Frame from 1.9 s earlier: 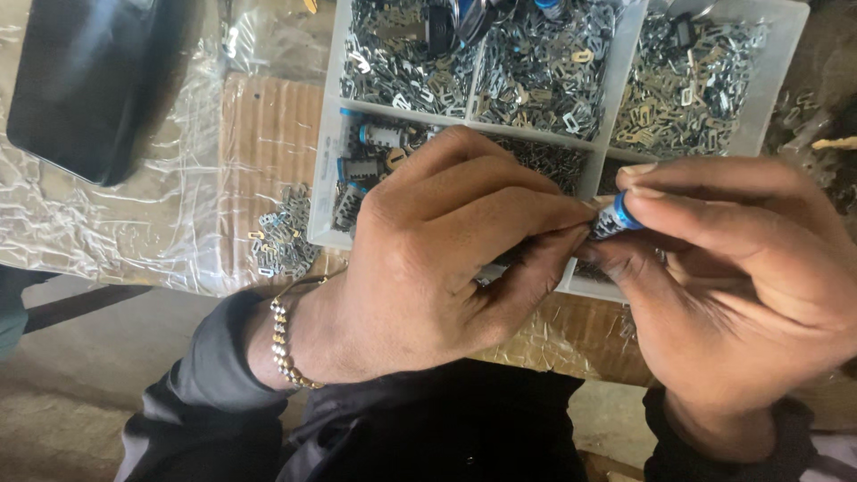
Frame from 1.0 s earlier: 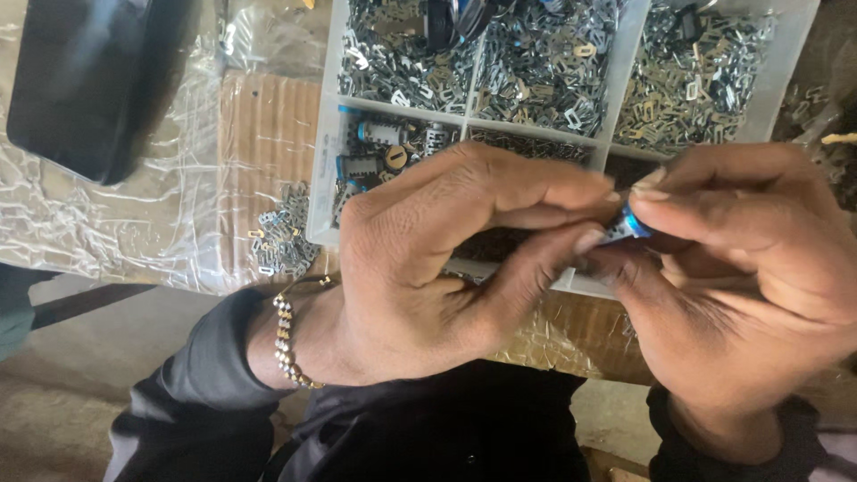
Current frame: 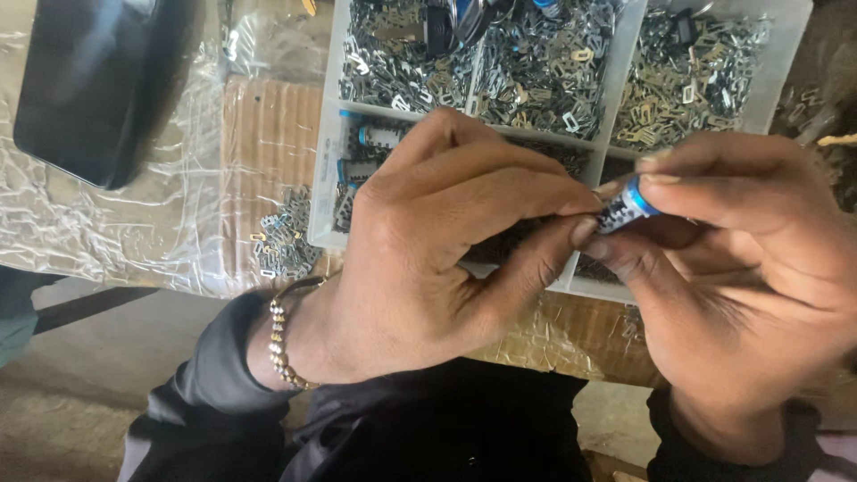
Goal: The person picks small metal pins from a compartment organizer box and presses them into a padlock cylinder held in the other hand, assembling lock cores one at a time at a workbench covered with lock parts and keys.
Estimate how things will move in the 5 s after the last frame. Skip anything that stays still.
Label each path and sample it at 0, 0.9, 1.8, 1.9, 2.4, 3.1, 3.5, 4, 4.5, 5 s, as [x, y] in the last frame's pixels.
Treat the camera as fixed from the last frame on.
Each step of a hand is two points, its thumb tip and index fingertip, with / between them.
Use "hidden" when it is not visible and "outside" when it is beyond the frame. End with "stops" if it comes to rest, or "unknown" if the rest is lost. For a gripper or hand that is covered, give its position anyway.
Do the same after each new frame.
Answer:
grey lock cylinder with blue ring: [624, 208] [614, 226] [640, 186] [630, 197] [617, 225] [600, 437] [570, 415] outside [741, 375] [522, 443]
left hand: [569, 239]/[572, 205] [572, 244]/[566, 222] [558, 213]/[537, 199] [561, 216]/[574, 197] [568, 235]/[567, 216] outside outside [607, 436]/[657, 417] [383, 376]/[374, 381] [324, 360]/[327, 345]
right hand: [616, 228]/[664, 186] [609, 239]/[659, 203] [615, 220]/[678, 160] [617, 229]/[674, 182] [601, 226]/[649, 193] [589, 455]/[631, 438] [561, 430]/[597, 408] [798, 478]/outside [708, 388]/[783, 371] [503, 479]/[534, 428]

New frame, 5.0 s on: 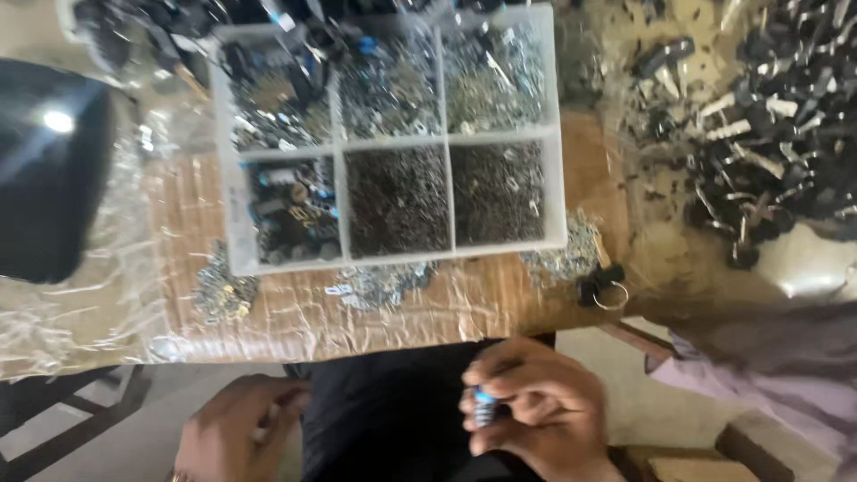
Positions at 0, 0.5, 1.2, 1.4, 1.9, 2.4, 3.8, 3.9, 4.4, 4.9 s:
grey lock cylinder with blue ring: [483, 408] [536, 415] [482, 388] [463, 366] [475, 357] [415, 378] [441, 365] [456, 372] [456, 364] [482, 348]
left hand: [303, 403]/[304, 388] [459, 373]/[489, 329] [381, 364]/[394, 337] [374, 373]/[386, 349] [454, 374]/[446, 362] [398, 398]/[390, 361] [293, 326]/[250, 277] [290, 328]/[250, 280] [311, 373]/[296, 332] [389, 374]/[398, 366]
right hand: [477, 449]/[488, 390] [527, 442]/[548, 402] [507, 379]/[495, 364] [480, 354]/[462, 334] [478, 374]/[481, 332] [434, 385]/[425, 361] [449, 384]/[445, 335] [455, 411]/[445, 366] [463, 358]/[443, 341] [470, 368]/[487, 317]

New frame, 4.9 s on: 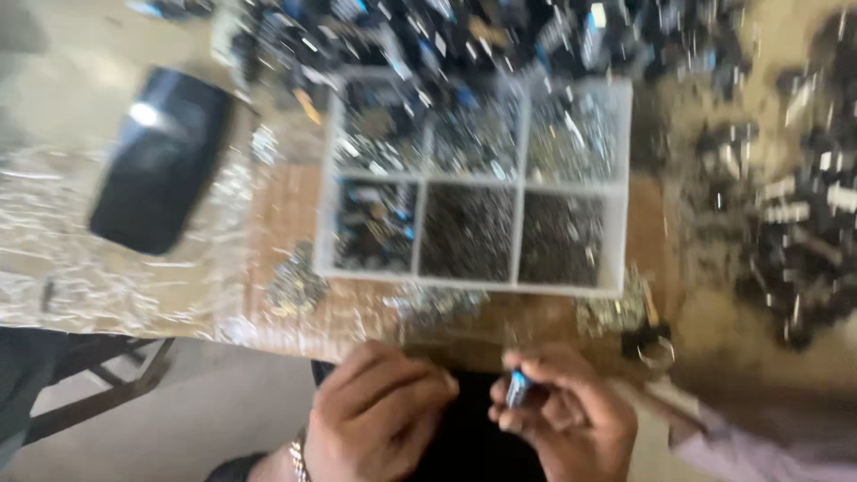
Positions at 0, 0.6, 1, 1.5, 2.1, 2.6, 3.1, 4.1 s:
grey lock cylinder with blue ring: [517, 388] [496, 404] [570, 441] [570, 415] [503, 413] [527, 414] [471, 418] [572, 422]
left hand: [426, 396]/[440, 388] [469, 446]/[495, 415] [489, 387]/[535, 350] [498, 410]/[516, 386] [507, 433]/[498, 414] [553, 450]/[553, 426] [488, 428]/[484, 408] [496, 376]/[490, 371]
right hand: [502, 406]/[526, 358] [491, 435]/[509, 399] [555, 460]/[582, 423] [561, 434]/[585, 399] [508, 427]/[511, 388] [533, 435]/[541, 397] [503, 429]/[491, 420] [566, 445]/[584, 409]

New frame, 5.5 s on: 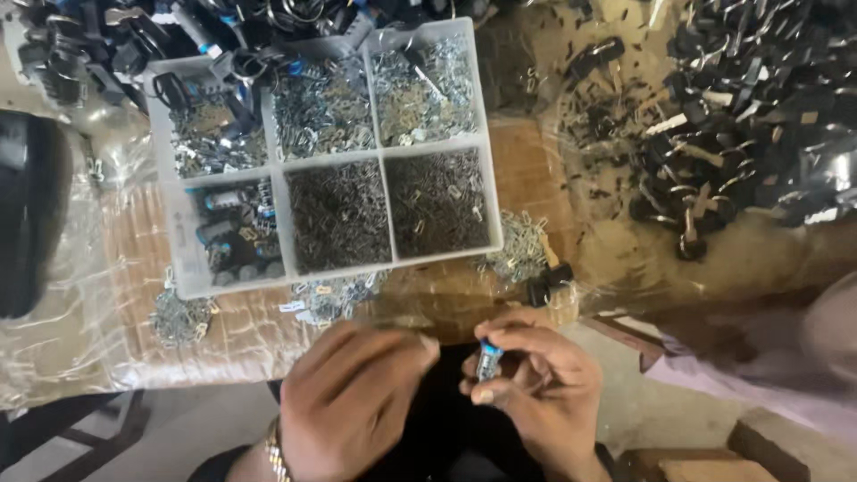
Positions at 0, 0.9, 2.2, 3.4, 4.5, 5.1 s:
grey lock cylinder with blue ring: [489, 361] [546, 406] [448, 385] [398, 394] [637, 372] [653, 334]
black-headed keys on a ring: [549, 281] [549, 281] [549, 281] [549, 281] [562, 278] [433, 341]
left hand: [423, 366]/[424, 356] [468, 336]/[479, 291] [331, 378]/[323, 357] [289, 364]/[239, 319] [537, 317]/[543, 282] [509, 319]/[517, 298]
right hand: [479, 386]/[497, 340] [534, 424]/[554, 381] [444, 410]/[453, 352] [397, 419]/[397, 366] [643, 388]/[642, 370] [665, 342]/[679, 317]

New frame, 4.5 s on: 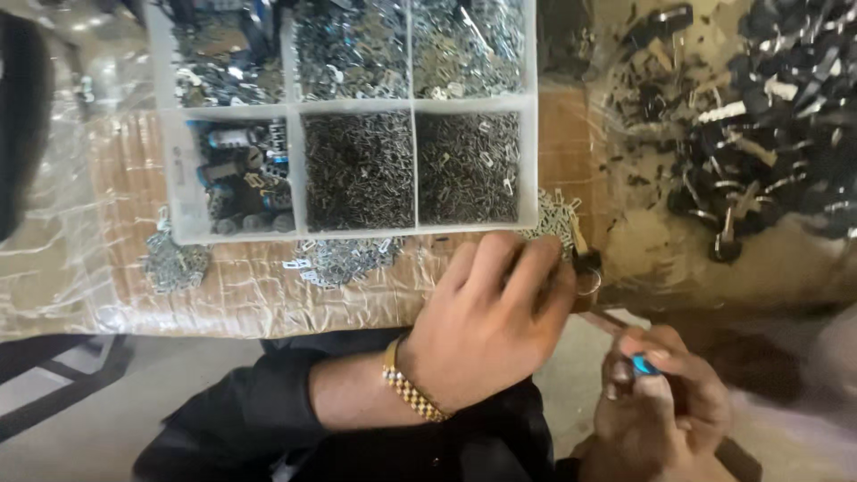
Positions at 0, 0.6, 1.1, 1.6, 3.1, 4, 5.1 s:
grey lock cylinder with blue ring: [641, 367] [663, 331] hidden hidden hidden hidden hidden
black-headed keys on a ring: [585, 265] [440, 315] [348, 347] hidden hidden hidden hidden
grey lock cylinder with blue ring: hidden hidden hidden hidden [256, 159] [437, 125] [432, 155]
left hand: [561, 303]/[574, 268] [526, 302]/[538, 281] [330, 353]/[328, 331] unknown
right hand: [645, 384]/[647, 366] [673, 341]/[692, 317] [445, 348]/[429, 342] [581, 372]/[572, 327] [428, 156]/[414, 124] [428, 166]/[446, 83] [432, 165]/[446, 119]

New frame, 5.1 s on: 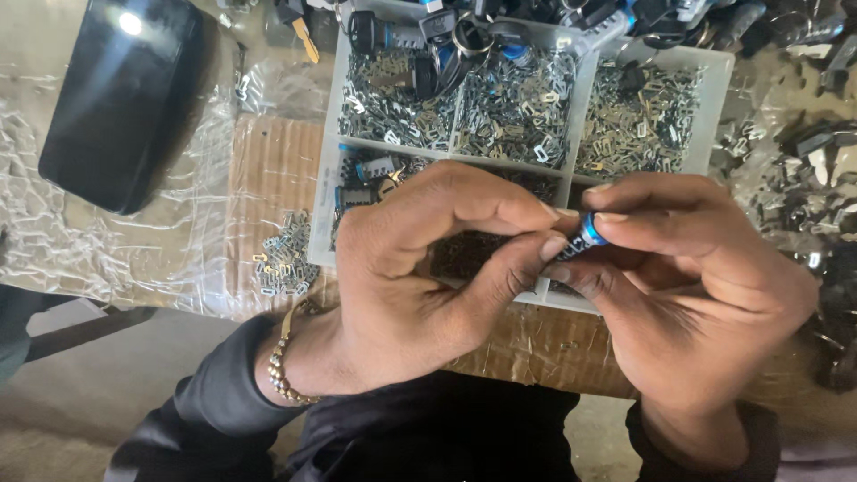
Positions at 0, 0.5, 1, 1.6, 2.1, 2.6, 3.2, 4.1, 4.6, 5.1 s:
grey lock cylinder with blue ring: [581, 238] [577, 237] [564, 251] [591, 222] [578, 227] [576, 245] [589, 225] [596, 214] [670, 341] outside
left hand: [552, 245]/[546, 219] [552, 250]/[537, 233] [551, 265]/[520, 242] [545, 232]/[535, 197] [557, 238]/[521, 231] [555, 254]/[526, 237] [534, 243]/[513, 216] [525, 232]/[527, 215] [525, 267]/[529, 266] [529, 365]/[555, 341]
right hand: [576, 247]/[610, 209] [567, 248]/[600, 221] [560, 250]/[590, 230] [580, 241]/[616, 189] [576, 242]/[608, 206] [570, 249]/[597, 215] [583, 239]/[616, 197] [591, 243]/[632, 197] [547, 269]/[561, 259] outside/[805, 466]

